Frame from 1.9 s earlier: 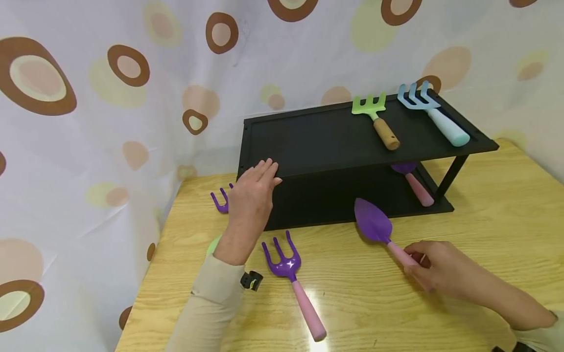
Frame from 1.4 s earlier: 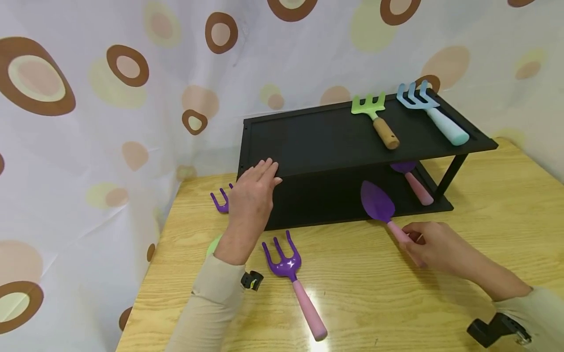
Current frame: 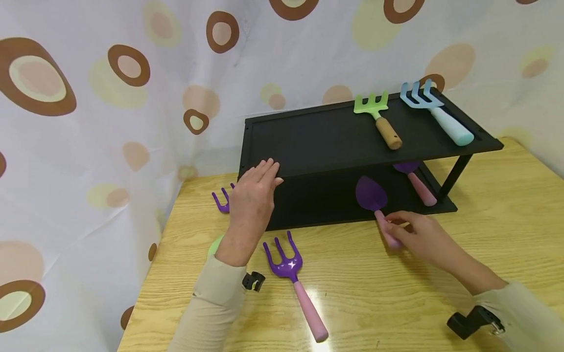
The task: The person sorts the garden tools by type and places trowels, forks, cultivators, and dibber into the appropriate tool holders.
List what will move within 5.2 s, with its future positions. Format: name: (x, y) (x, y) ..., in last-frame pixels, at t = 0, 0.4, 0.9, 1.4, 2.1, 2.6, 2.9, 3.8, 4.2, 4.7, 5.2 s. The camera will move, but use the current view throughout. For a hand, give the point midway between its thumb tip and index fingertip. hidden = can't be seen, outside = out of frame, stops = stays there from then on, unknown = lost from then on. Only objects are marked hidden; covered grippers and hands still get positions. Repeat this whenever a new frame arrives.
purple trowel with pink handle: (377, 211) (378, 211) (377, 209) (373, 201) (369, 189) (367, 181) stops
right hand: (388, 221) (405, 231) (396, 243) (389, 235) (384, 222) (381, 214) (379, 212) (428, 201) (462, 139) (441, 127) (447, 128)

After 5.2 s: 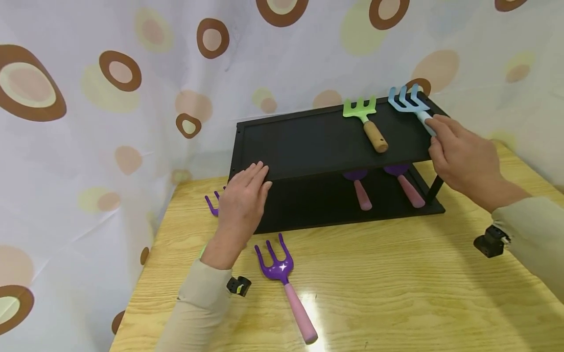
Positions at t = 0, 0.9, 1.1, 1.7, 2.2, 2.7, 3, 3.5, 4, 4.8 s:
purple garden fork with pink handle: (285, 282) (285, 282) (285, 282) (285, 282) (287, 281) (288, 277) (293, 273) (300, 267) (302, 250) (312, 218)
left hand: (276, 175) (274, 221) (283, 239) (297, 285) (303, 296) (295, 293) (299, 287) (303, 278) (306, 260) (316, 233)

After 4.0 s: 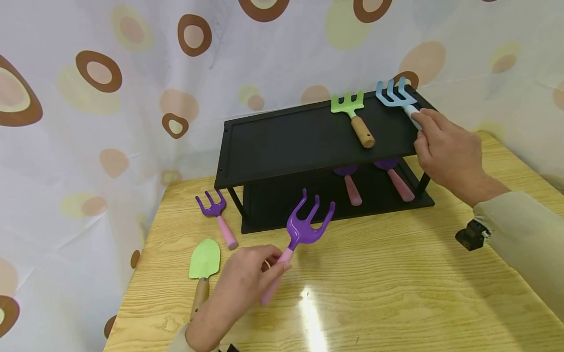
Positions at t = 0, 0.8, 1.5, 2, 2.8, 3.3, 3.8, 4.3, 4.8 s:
purple garden fork with pink handle: (291, 248) (300, 217) (300, 180) (302, 148) (306, 132) (306, 130) stops
left hand: (295, 259) (303, 231) (305, 197) (308, 163) (311, 143) (314, 137) (307, 135) (278, 129) (250, 139)

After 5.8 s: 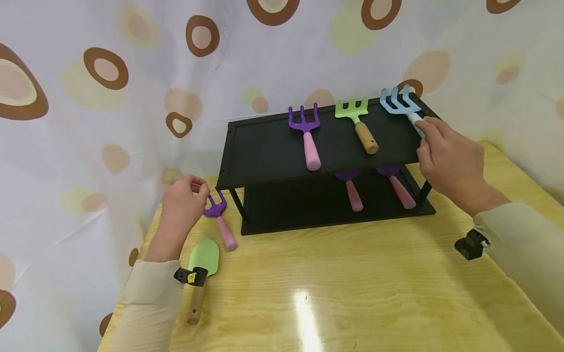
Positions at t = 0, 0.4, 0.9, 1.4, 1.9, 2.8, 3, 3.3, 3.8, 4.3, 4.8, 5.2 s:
purple bent-tine cultivator with pink handle: (219, 217) (219, 217) (221, 215) (220, 214) (219, 212) (204, 194) (201, 188) (200, 176) (203, 160) (224, 147) (240, 148) (246, 144)
left hand: (215, 185) (226, 208) (238, 228) (241, 232) (236, 228) (217, 211) (212, 204) (211, 189) (210, 174) (231, 164) (248, 161) (256, 163)

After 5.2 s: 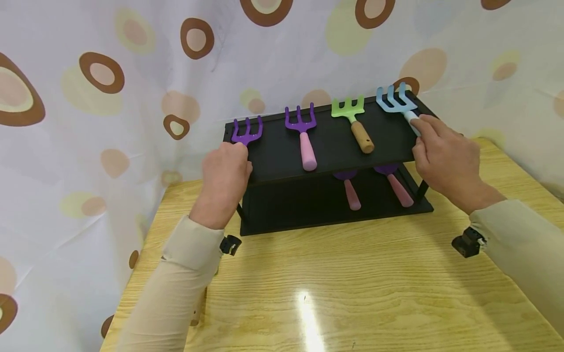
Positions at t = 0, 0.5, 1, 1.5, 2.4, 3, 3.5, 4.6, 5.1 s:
green trowel with wooden handle: (202, 301) (202, 301) (202, 301) (202, 301) (202, 301) (197, 283) (199, 279) (224, 265) (250, 246)
left hand: (253, 164) (256, 156) (225, 157) (204, 199) (204, 257) (208, 286) (211, 285) (231, 268) (254, 253)

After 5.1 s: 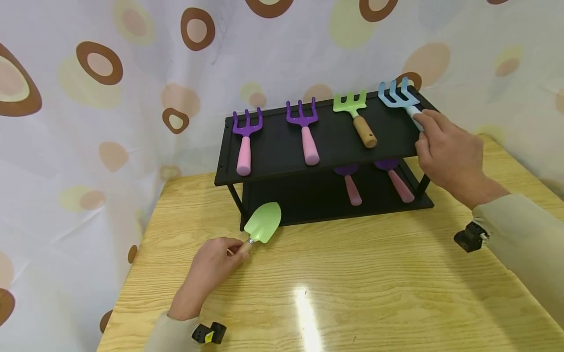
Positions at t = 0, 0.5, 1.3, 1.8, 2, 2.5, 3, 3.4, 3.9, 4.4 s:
green trowel with wooden handle: (252, 241) (272, 222) (283, 213) (286, 212) (286, 211) (286, 211) (286, 210) (286, 210) (287, 210) (286, 203)
left hand: (255, 249) (276, 232) (289, 226) (297, 223) (298, 222) (293, 222) (285, 222) (298, 240) (306, 246) (305, 236)

